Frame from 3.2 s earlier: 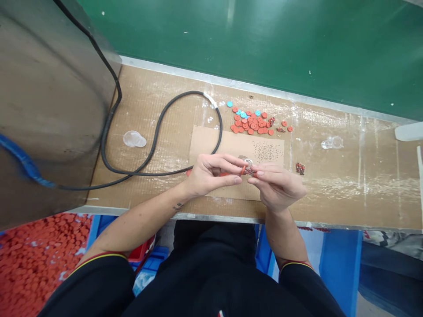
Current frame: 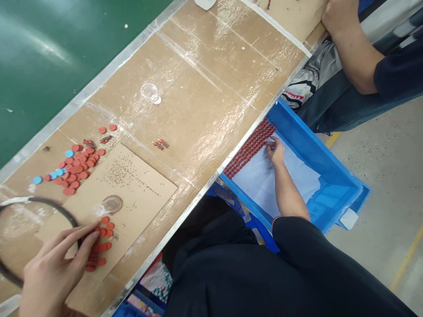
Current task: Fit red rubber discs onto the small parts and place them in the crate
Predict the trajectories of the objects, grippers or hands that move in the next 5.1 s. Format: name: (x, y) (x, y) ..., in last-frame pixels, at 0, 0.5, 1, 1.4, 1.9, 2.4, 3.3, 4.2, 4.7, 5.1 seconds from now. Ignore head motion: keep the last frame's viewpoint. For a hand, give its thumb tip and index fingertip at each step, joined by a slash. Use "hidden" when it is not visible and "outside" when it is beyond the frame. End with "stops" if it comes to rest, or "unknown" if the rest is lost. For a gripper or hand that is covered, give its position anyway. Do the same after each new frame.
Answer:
small red and metal part: (163, 144) (163, 144) (163, 144) (162, 143) (67, 218) (85, 216) (89, 216) (89, 216) (92, 214) (53, 224)
red rubber disc: hidden hidden hidden hidden outside (11, 236) (8, 239) (17, 238) (19, 239) (17, 247)
right hand: (268, 148)/(269, 137) (281, 143)/(284, 134) (172, 139)/(164, 137) (157, 142)/(160, 141) (72, 216)/(67, 216) (93, 209)/(80, 216) (94, 210)/(88, 215) (93, 213)/(92, 215) (94, 212)/(97, 212) (67, 221)/(53, 220)

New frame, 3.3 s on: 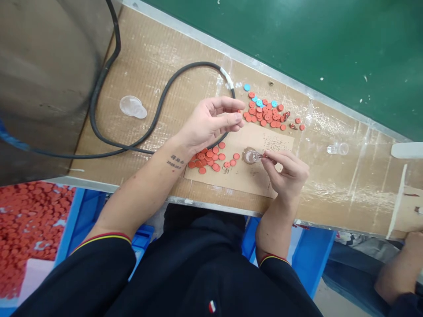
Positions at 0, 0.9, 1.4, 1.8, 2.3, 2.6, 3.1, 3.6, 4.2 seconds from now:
small red and metal part: (260, 156) (260, 156) (260, 156) (289, 159) (301, 165) (301, 166) (283, 164) (281, 161) (280, 162)
red rubber disc: (239, 113) (238, 117) (237, 118) (250, 132) (271, 154) (273, 158) stops
left hand: (245, 118)/(239, 109) (238, 114)/(238, 111) (241, 115)/(238, 111) (249, 121)/(247, 118) (277, 157)/(274, 150) (279, 161)/(275, 154) (278, 168)/(274, 155) (278, 167)/(272, 155) (280, 175)/(268, 164)
right hand: (263, 157)/(260, 155) (262, 157)/(260, 157) (261, 157)/(259, 157) (285, 162)/(292, 158) (299, 170)/(306, 170) (299, 172)/(305, 172) (285, 169)/(287, 169) (275, 165)/(285, 165) (276, 167)/(286, 165)

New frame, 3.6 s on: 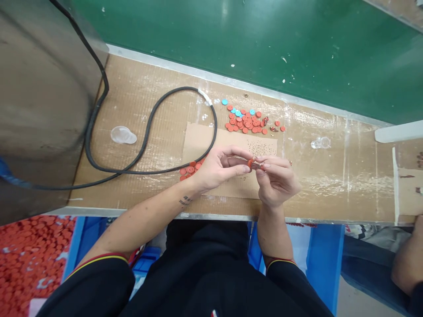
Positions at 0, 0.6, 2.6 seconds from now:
small red and metal part: (258, 165) (257, 166) (402, 232)
red rubber disc: (250, 163) (250, 164) (389, 229)
left hand: (255, 170)/(251, 160) (257, 177)/(248, 169) (238, 143)/(227, 131)
right hand: (256, 169)/(261, 168) (256, 170)/(261, 168) (395, 231)/outside

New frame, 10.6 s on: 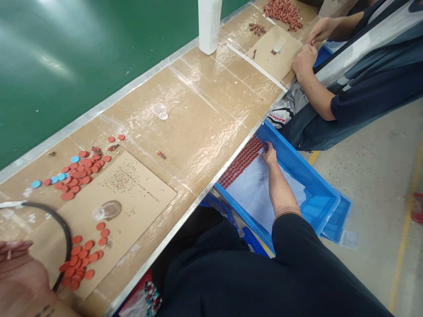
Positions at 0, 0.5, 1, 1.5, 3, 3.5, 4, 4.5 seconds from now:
small red and metal part: (162, 155) (162, 155) (132, 163) (75, 180) (77, 216) (79, 221) (82, 222) (84, 221)
red rubber disc: hidden hidden hidden hidden hidden (19, 250) (19, 245) (8, 251)
right hand: (260, 145)/(264, 142) (284, 135)/(291, 124) (161, 152)/(156, 149) (83, 181)/(87, 176) (81, 218)/(82, 219) (88, 222)/(88, 219) (93, 223)/(90, 219) (94, 223)/(92, 217)

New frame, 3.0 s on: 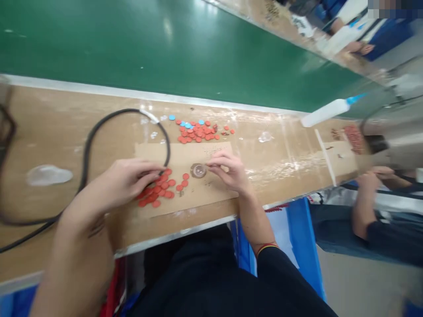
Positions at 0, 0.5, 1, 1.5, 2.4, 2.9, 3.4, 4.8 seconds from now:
small red and metal part: (210, 165) (204, 167) (201, 168) (202, 168) (200, 166) (187, 176) (185, 178) (209, 169)
red rubber disc: hidden (154, 152) (154, 149) (152, 149) (173, 169) (173, 175) (175, 177) (164, 161)
left hand: (161, 173)/(165, 175) (157, 147)/(157, 145) (151, 145)/(154, 143) (150, 142)/(152, 144) (172, 174)/(175, 163) (178, 186)/(172, 170) (179, 190)/(174, 176) (167, 167)/(164, 157)
right hand: (208, 166)/(203, 167) (203, 171)/(203, 169) (200, 173)/(201, 169) (200, 173)/(201, 168) (196, 172)/(205, 159) (186, 186)/(196, 176) (185, 189)/(191, 180) (203, 177)/(213, 172)

